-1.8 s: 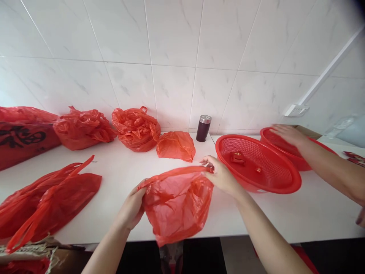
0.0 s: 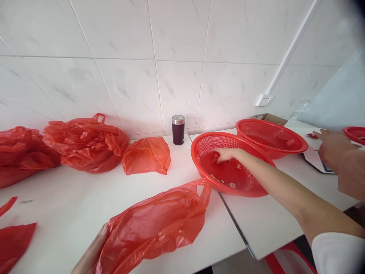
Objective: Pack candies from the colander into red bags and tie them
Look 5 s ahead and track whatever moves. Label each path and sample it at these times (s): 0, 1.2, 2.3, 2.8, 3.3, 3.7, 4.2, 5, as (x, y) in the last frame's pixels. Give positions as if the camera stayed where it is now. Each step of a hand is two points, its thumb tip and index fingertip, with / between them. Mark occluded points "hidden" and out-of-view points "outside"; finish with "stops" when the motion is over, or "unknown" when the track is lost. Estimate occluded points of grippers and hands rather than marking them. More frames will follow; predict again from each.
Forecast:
red plastic bag: hidden (139, 248) (147, 242) (148, 242) (149, 242) (140, 244) (135, 248) (121, 265)
red square candy packet: (217, 158) (173, 210) (168, 216) (168, 216) (168, 216) (168, 216) (168, 216) hidden
small bunch of red patterned candies: hidden hidden hidden hidden (211, 155) (134, 238) (128, 245) (128, 245)
small wrapped candy: (238, 166) (238, 166) (238, 166) (238, 166) (238, 166) (238, 166) (236, 174) hidden
right hand: (217, 164)/(212, 154) (173, 224)/(169, 205) unknown

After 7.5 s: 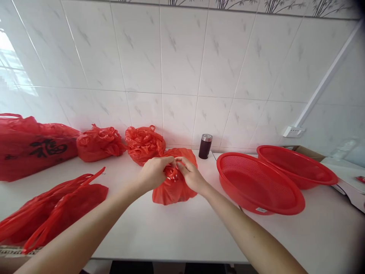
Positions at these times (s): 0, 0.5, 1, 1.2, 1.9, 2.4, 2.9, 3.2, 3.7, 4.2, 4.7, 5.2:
red plastic bag: (173, 186) (177, 204) (174, 198) (178, 202) (175, 187) (174, 190) (175, 194) (174, 194) (175, 188) (177, 184) (168, 184) (91, 208)
left hand: (164, 173)/(173, 172) (172, 176)/(178, 180) (159, 188)/(164, 189) (173, 185)/(172, 194) (168, 175)/(164, 185) (172, 176)/(168, 182) (171, 181)/(166, 184) (170, 181)/(167, 183) (166, 175)/(162, 182) (155, 168)/(154, 168) (167, 174)/(166, 177) (100, 188)/(93, 193)
right hand: (177, 161)/(172, 160) (182, 168)/(185, 177) (187, 180)/(190, 184) (183, 184)/(186, 185) (186, 173)/(191, 179) (182, 183)/(186, 181) (182, 185)/(185, 182) (182, 184)/(186, 182) (192, 170)/(197, 177) (196, 169)/(199, 175) (199, 168)/(202, 169) (194, 172)/(196, 171)

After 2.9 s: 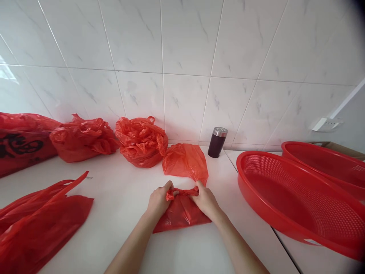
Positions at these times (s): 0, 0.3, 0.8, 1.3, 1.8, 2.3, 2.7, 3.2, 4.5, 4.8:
red plastic bag: (182, 211) (181, 209) (183, 205) (186, 201) (174, 203) (47, 252) (55, 248) stops
red plastic colander: (326, 167) (326, 167) (326, 167) (326, 167) (326, 167) hidden hidden hidden (341, 170) outside
left hand: (176, 190)/(170, 194) (175, 190)/(171, 192) (170, 183)/(164, 193) (155, 174)/(154, 174) (172, 185)/(170, 188) (68, 211)/(58, 218) (104, 260)/(106, 250) (134, 234)/(135, 222) (198, 196)/(197, 200) (198, 196)/(197, 200)
right hand: (191, 195)/(195, 191) (190, 194)/(195, 190) (206, 176)/(212, 186) (212, 176)/(215, 185) (218, 176)/(220, 175) (208, 180)/(211, 178) (207, 181)/(211, 178) (205, 181)/(207, 177) (340, 183)/(349, 189) outside

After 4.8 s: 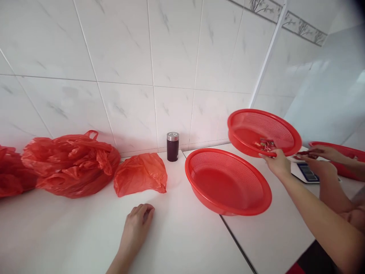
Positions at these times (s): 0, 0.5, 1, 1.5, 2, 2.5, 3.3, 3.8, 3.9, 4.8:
red plastic bag: (141, 174) (141, 174) (141, 174) (140, 175) (111, 233) outside outside outside outside outside
red plastic colander: (228, 182) (236, 180) (256, 175) stops
red plastic colander: (264, 135) (151, 252) (204, 206) (210, 196) stops
handful of assorted wrapped candies: (266, 145) (188, 227) (216, 212) (220, 211) (220, 211) (220, 211) (217, 205) (211, 203) (210, 205) outside
red wrapped candy packet: hidden outside (208, 246) (204, 236) stops
right hand: (262, 155)/(270, 153) (244, 255)/(246, 250) (249, 247)/(248, 238) outside/(192, 241) outside outside (221, 222)/(216, 203) (219, 223)/(203, 191) (220, 224)/(203, 196) outside

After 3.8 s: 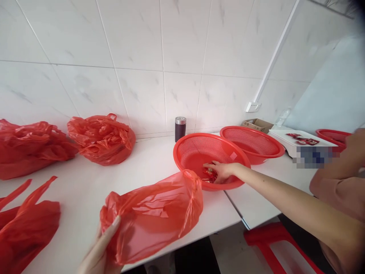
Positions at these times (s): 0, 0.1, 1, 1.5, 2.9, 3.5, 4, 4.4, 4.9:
red plastic bag: (153, 217) (160, 224) (164, 233) (160, 235) (164, 232) (153, 228) (145, 195) (145, 216) (147, 224)
handful of assorted wrapped candies: (212, 174) (211, 175) (172, 220) (167, 232) (173, 223) (165, 227) (163, 219) (162, 213) (161, 207)
red wrapped candy packet: (204, 180) (204, 180) (204, 180) hidden (184, 160) (141, 240) hidden hidden hidden
left hand: (122, 221)/(118, 203) (130, 223)/(122, 204) (141, 225)/(130, 207) (139, 229)/(127, 206) (136, 227)/(126, 207) (108, 218)/(108, 216) (53, 203)/(64, 209) (99, 222)/(94, 191) (126, 227)/(117, 199)
right hand: (217, 186)/(205, 165) (218, 187)/(205, 169) (180, 220)/(170, 216) (172, 225)/(159, 225) (181, 175)/(180, 169) (209, 234)/(207, 237) (196, 141)/(189, 141) (178, 185)/(176, 163) (181, 209)/(167, 204)

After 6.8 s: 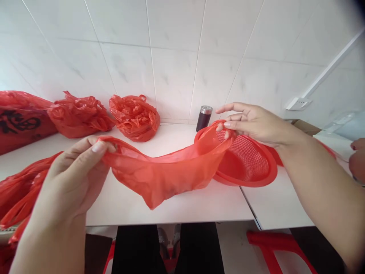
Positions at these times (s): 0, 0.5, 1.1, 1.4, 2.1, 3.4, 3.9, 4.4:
red plastic bag: (168, 171) (167, 157) (161, 168) (162, 157) (162, 178) (162, 172) stops
left hand: (111, 144)/(114, 147) (160, 124)/(163, 111) (165, 122)/(163, 139) (163, 148)/(167, 151) (151, 154)/(157, 148) (146, 160)/(149, 164) (147, 162)/(151, 161) (146, 163)/(149, 163)
right hand: (222, 126)/(214, 118) (193, 108)/(188, 101) (166, 128)/(171, 126) (171, 122)/(165, 124) (171, 145)/(168, 149) (175, 159)/(177, 161) stops

